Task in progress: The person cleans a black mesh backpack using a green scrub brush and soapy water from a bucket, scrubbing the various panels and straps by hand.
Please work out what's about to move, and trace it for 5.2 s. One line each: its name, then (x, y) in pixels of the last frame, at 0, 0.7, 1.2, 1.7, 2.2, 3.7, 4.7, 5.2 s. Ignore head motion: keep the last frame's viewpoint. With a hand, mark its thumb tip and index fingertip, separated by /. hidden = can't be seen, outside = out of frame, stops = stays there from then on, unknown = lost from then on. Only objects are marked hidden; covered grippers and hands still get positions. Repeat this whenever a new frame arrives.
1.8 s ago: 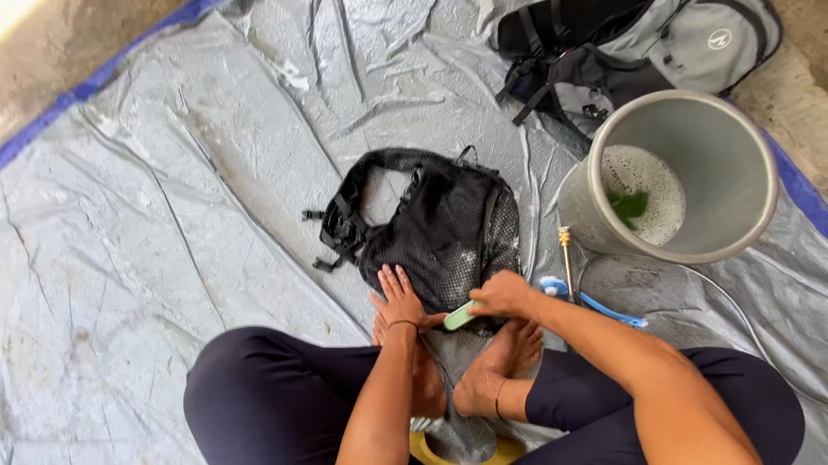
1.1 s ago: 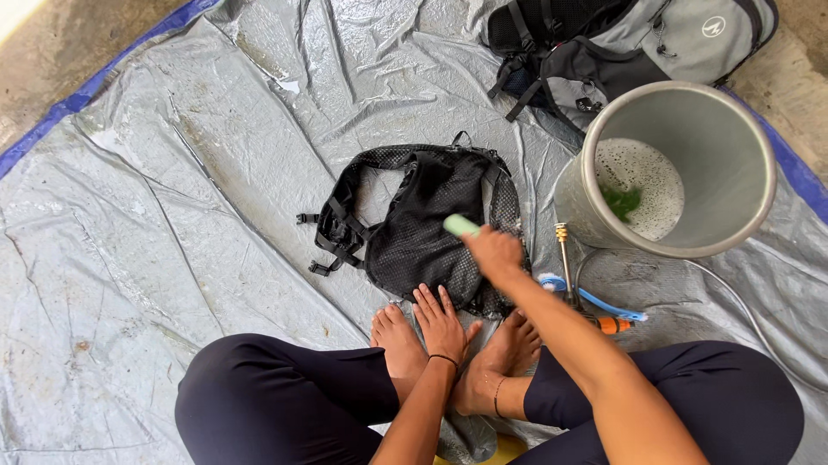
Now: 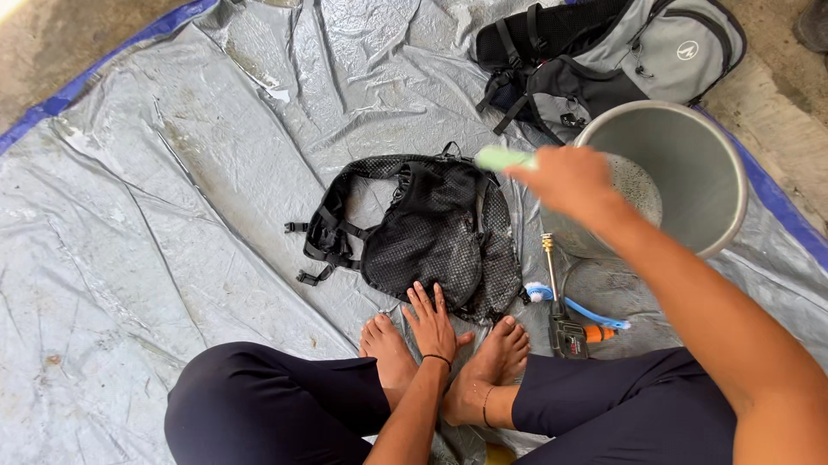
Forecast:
green scrub brush: (505, 159) (603, 210) (651, 188) (452, 260) (412, 302) (422, 221) (396, 239) (413, 238)
left hand: (475, 339)/(435, 285) (470, 324)/(438, 279) (469, 326)/(438, 281) (457, 331)/(435, 285) (442, 332)/(437, 310) (464, 339)/(442, 292) (428, 318)/(393, 285) (436, 328)/(394, 286)
right hand: (501, 174)/(548, 175) (608, 230)/(616, 231) (668, 200)/(662, 207) (450, 263)/(481, 259) (416, 305)/(430, 286) (429, 218)/(455, 227) (401, 249)/(421, 237) (410, 252)/(436, 255)

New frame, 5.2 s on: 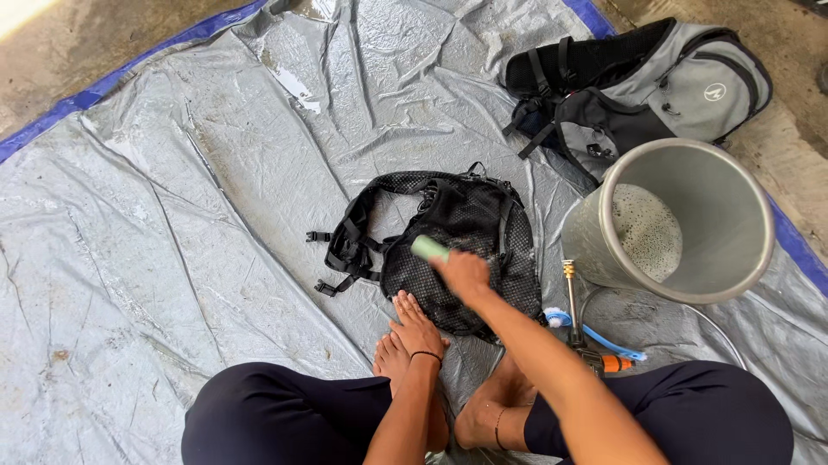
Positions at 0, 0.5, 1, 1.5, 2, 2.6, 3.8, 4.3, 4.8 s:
green scrub brush: (431, 249) (510, 200) (630, 231) (661, 192) (477, 312) (469, 321) (453, 326) (481, 278) (469, 287)
left hand: (449, 342)/(410, 296) (449, 336)/(410, 293) (432, 324)/(416, 301) (480, 330)/(446, 295) (470, 351)/(461, 325) (464, 363)/(463, 332) (477, 363)/(465, 340) (480, 369)/(464, 339) (508, 349)/(510, 339)
right hand: (428, 263)/(452, 268) (505, 211)/(547, 210) (650, 251)/(653, 253) (698, 191)/(710, 222) (483, 325)/(498, 306) (477, 336)/(492, 317) (459, 337)/(480, 319) (480, 291)/(510, 285) (478, 301)/(505, 294)

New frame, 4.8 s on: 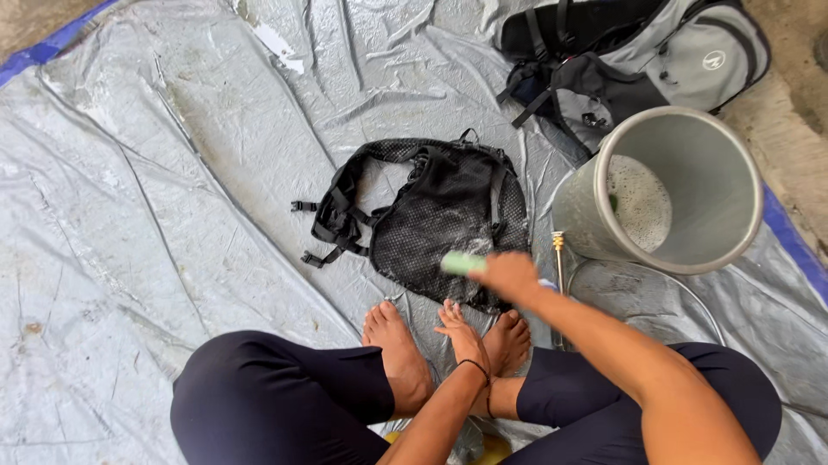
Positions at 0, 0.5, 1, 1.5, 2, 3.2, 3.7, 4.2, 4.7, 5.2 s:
green scrub brush: (463, 264) (445, 267) (439, 215) (406, 254) (395, 251) (552, 110) (618, 208) (660, 167) (447, 248) (389, 280)
left hand: (501, 324)/(503, 315) (475, 339)/(455, 322) (475, 342)/(456, 319) (451, 298)/(445, 290) (447, 305)/(429, 277) (448, 301)/(431, 272) (449, 300)/(429, 271) (447, 294)/(419, 270) (452, 300)/(406, 273) (443, 298)/(408, 278)
right hand: (472, 278)/(499, 270) (451, 280)/(474, 266) (437, 234)/(464, 236) (411, 262)/(437, 251) (402, 261)/(427, 245) (551, 133)/(598, 127) (615, 208)/(646, 212) (673, 171)/(707, 192) (460, 252)/(462, 236) (399, 269)/(411, 253)

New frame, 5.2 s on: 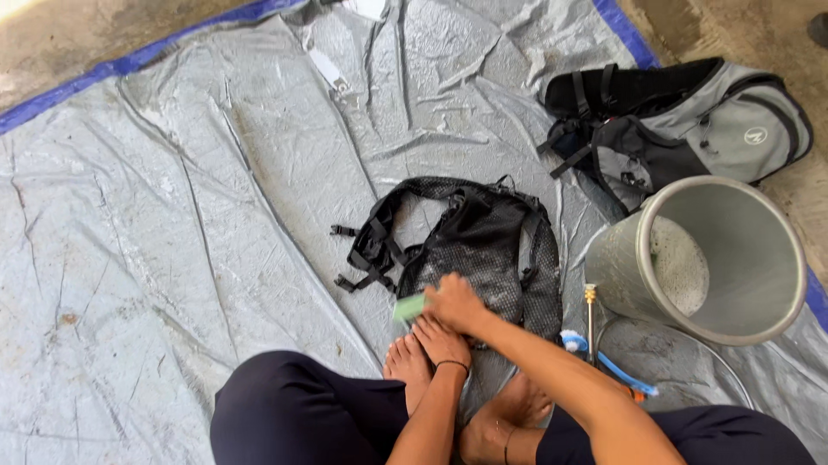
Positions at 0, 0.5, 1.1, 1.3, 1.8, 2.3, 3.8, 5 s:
green scrub brush: (411, 306) (415, 270) (403, 323) (442, 254) (401, 287) (422, 293) (501, 306) (641, 271)
left hand: (463, 331)/(430, 306) (460, 329)/(428, 304) (463, 342)/(430, 314) (468, 336)/(431, 306) (467, 342)/(431, 309) (469, 338)/(430, 308) (473, 333)/(431, 300) (449, 307)/(440, 306)
right hand: (424, 297)/(436, 282) (426, 276)/(438, 268) (414, 298)/(430, 296) (443, 268)/(458, 259) (417, 281)/(431, 280) (432, 292)/(452, 277) (509, 312)/(534, 303) (651, 273)/(668, 272)

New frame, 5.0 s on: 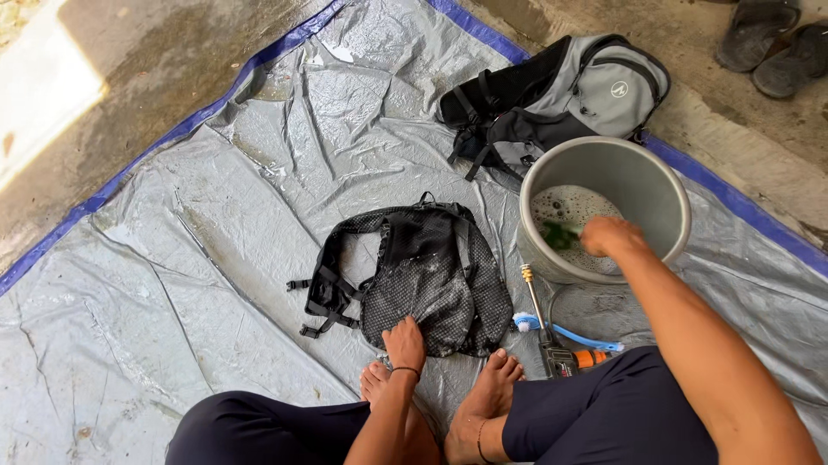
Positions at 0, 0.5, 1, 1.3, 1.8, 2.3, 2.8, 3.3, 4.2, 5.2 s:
black mesh backpack: (414, 276) (413, 295) (411, 296) (413, 298) (417, 304) (415, 304) (416, 301) (414, 300) (415, 307) (418, 299)
green scrub brush: (573, 238) (571, 241) (505, 208) (431, 264) (407, 311) (415, 249) (409, 225) (381, 275) (444, 309) (439, 236)
left hand: (421, 325)/(412, 326) (440, 333)/(432, 336) (433, 321)/(392, 296) (440, 334)/(393, 306) (442, 340)/(396, 311) stops
right hand: (579, 237)/(598, 231) (582, 245)/(589, 252) (520, 218)/(536, 230) (442, 280)/(455, 271) (420, 302)/(427, 287) (423, 266)/(437, 257) (408, 240)/(429, 239) (390, 279)/(408, 267) (453, 306)/(465, 288) (438, 254)/(462, 252)

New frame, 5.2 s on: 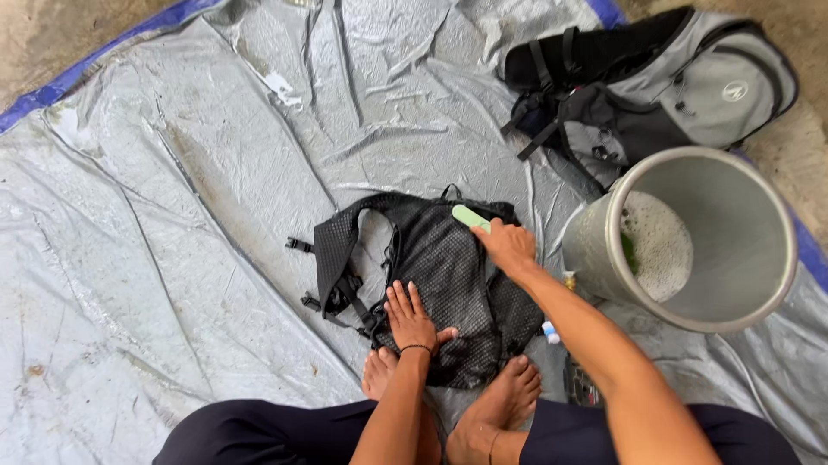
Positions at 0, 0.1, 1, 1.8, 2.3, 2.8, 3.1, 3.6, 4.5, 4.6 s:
black mesh backpack: (433, 284) (429, 287) (435, 282) (420, 278) (436, 257) (429, 261) (409, 249) (428, 291) (419, 293) (419, 289)
green scrub brush: (471, 218) (438, 267) (462, 227) (637, 249) (628, 242) (616, 247) (625, 246) (661, 227) (493, 239) (463, 254)
left hand: (455, 335)/(409, 287) (453, 333)/(409, 286) (456, 336)/(407, 286) (413, 232)/(381, 224) (431, 195)/(414, 180) (453, 326)/(471, 287) (422, 281)/(440, 264) (463, 291)/(462, 267) (433, 311)/(446, 278) (433, 313)/(444, 281)
right hand: (468, 240)/(493, 241) (446, 280)/(469, 271) (463, 255)/(490, 262) (644, 245)/(666, 255) (639, 246)/(653, 253) (623, 258)/(634, 260) (633, 260)/(642, 264) (675, 236)/(707, 246) (491, 254)/(510, 247) (473, 270)/(491, 265)

